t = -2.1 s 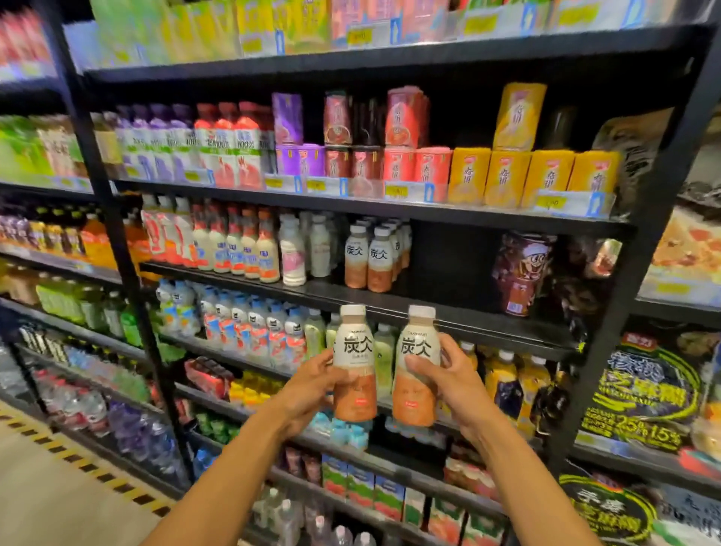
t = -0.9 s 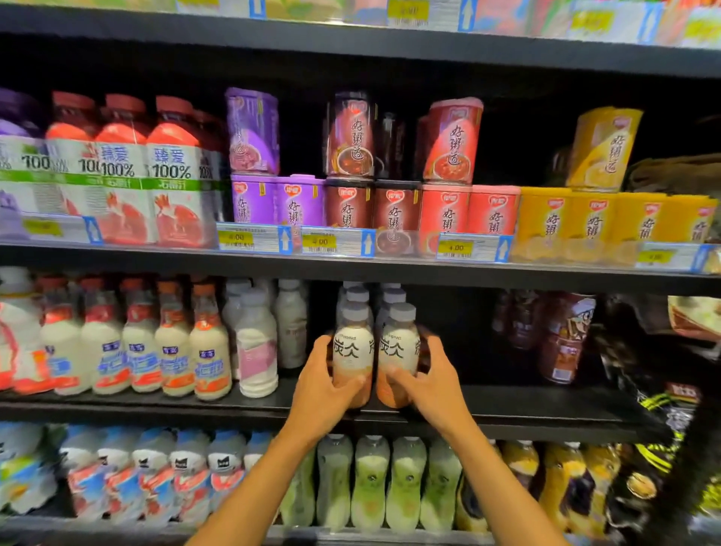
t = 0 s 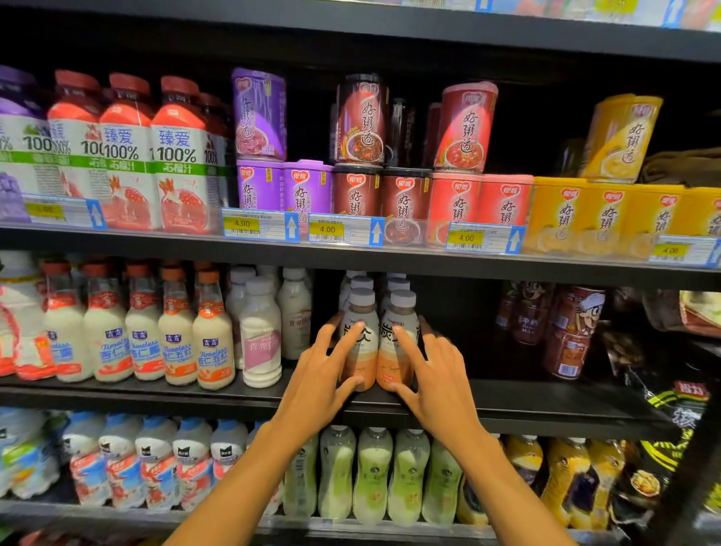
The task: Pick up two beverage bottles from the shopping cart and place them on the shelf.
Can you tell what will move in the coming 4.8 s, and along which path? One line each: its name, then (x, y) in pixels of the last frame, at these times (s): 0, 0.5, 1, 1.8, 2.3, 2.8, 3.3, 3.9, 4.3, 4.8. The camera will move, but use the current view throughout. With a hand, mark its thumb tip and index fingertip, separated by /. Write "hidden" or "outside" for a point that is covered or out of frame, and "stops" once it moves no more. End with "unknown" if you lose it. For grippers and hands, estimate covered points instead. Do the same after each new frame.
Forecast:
white and orange coffee bottle: (398, 340) (395, 335) (394, 326) stops
left hand: (361, 378)/(358, 321) (360, 371)/(357, 321) (358, 390)/(343, 342) outside outside outside outside outside outside outside
right hand: (389, 387)/(402, 324) (388, 384)/(402, 327) (404, 390)/(432, 342) outside unknown

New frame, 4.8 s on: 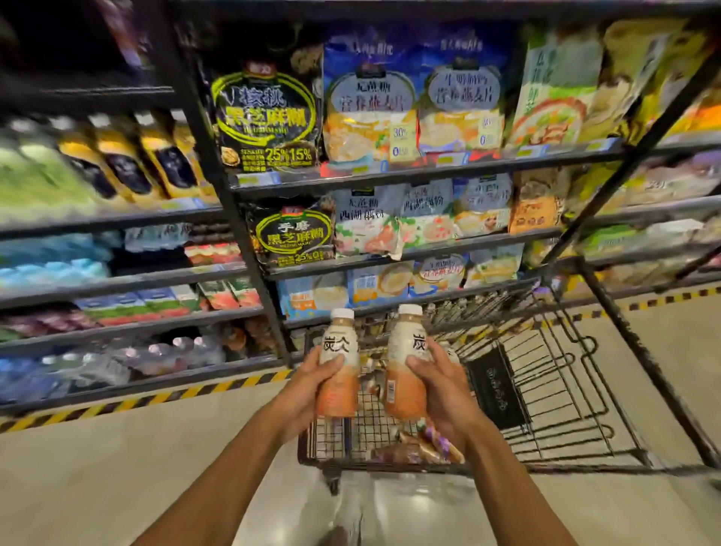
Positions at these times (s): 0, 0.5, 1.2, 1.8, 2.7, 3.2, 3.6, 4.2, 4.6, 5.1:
white and orange coffee bottle: (338, 362) (158, 367) outside outside outside outside outside outside outside outside
white and orange coffee bottle: (407, 361) (197, 386) outside outside outside outside outside outside outside hidden
left hand: (346, 362)/(344, 350) (158, 377)/(164, 347) outside outside outside outside outside outside outside outside
right hand: (403, 365)/(408, 344) (200, 380)/(248, 332) outside outside outside outside outside outside outside outside

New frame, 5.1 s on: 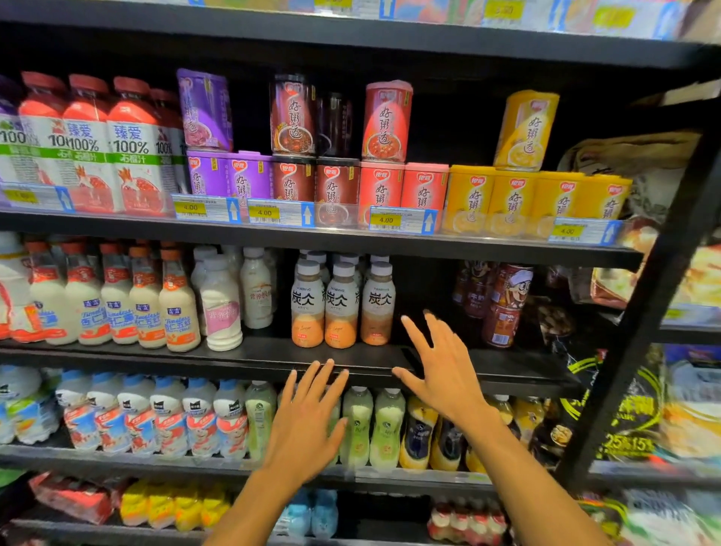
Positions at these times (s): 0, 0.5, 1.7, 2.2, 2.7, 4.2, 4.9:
left hand: (345, 419)/(343, 372) outside/(469, 524) outside outside outside outside outside
right hand: (396, 369)/(409, 317) outside outside outside outside outside outside

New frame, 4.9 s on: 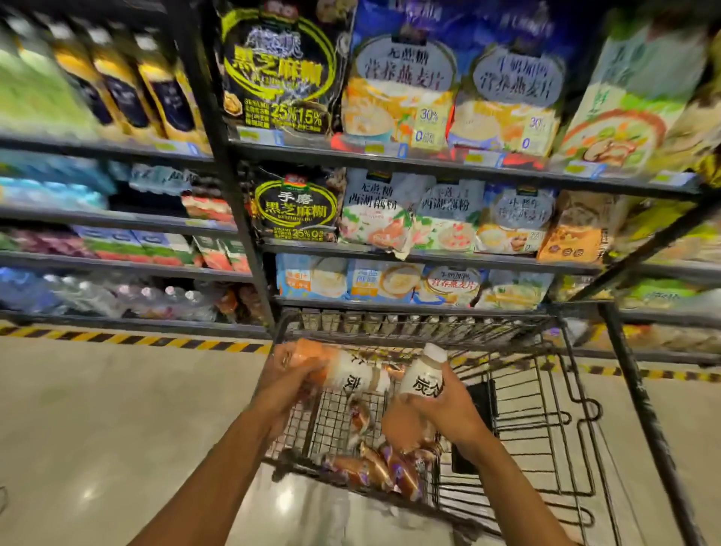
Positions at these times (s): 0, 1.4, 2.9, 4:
white and orange coffee bottle: (337, 369) outside outside outside
white and orange coffee bottle: (413, 397) outside outside outside
left hand: (325, 365)/(310, 348) outside outside outside
right hand: (403, 402)/(419, 360) outside outside outside

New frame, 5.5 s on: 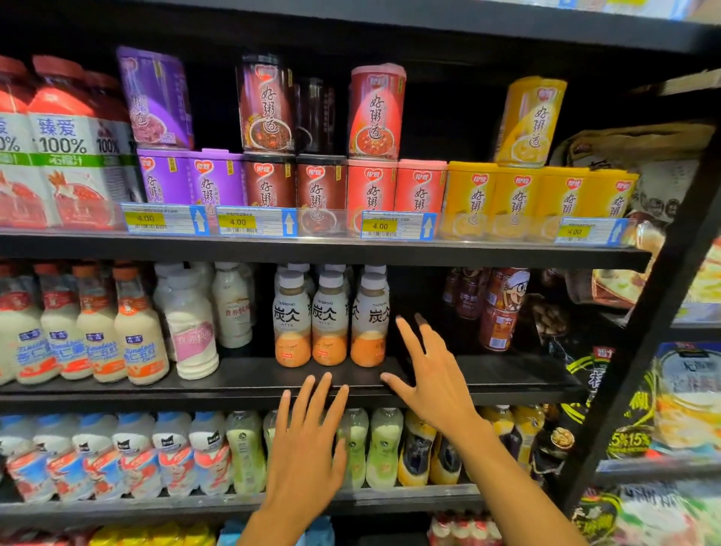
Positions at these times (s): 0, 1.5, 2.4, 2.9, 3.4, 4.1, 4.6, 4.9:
brown Nescafe bottle: hidden outside outside outside outside (556, 475) (431, 336) (422, 326)
purple and brown Nescafe bottle: hidden outside outside outside outside (613, 458) (461, 332) (438, 322)
left hand: (344, 443)/(342, 388) outside outside outside outside (559, 508)/(524, 460) (439, 355)/(407, 324) (429, 345)/(399, 324)
right hand: (384, 374)/(403, 317) outside outside outside outside (624, 515)/(619, 452) (459, 358)/(466, 330) (437, 344)/(446, 313)

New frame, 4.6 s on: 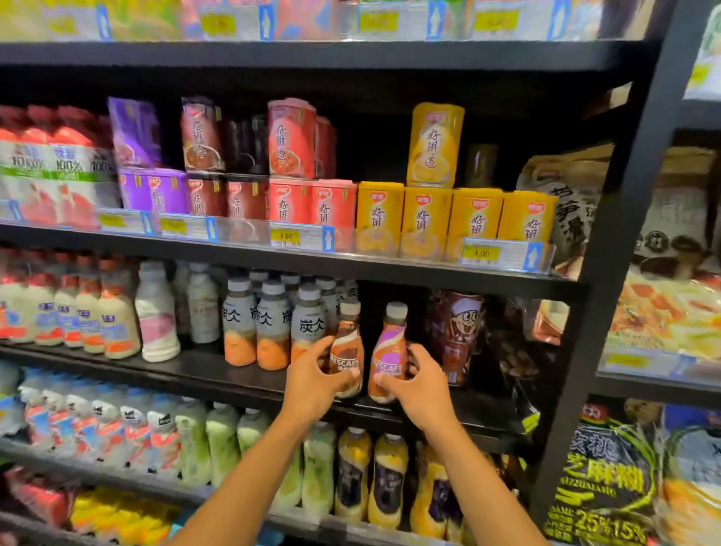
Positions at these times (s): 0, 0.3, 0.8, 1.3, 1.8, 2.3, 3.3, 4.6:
brown Nescafe bottle: (346, 350) (345, 340) (343, 330) stops
purple and brown Nescafe bottle: (389, 353) (377, 342) (374, 333) stops
left hand: (358, 372)/(336, 338) (355, 362)/(331, 338) (346, 362)/(334, 349) (377, 525)/(375, 463) outside outside outside unknown
right hand: (377, 379)/(392, 351) (365, 363)/(387, 335) (360, 358)/(388, 336) (434, 537)/(477, 481) outside unknown

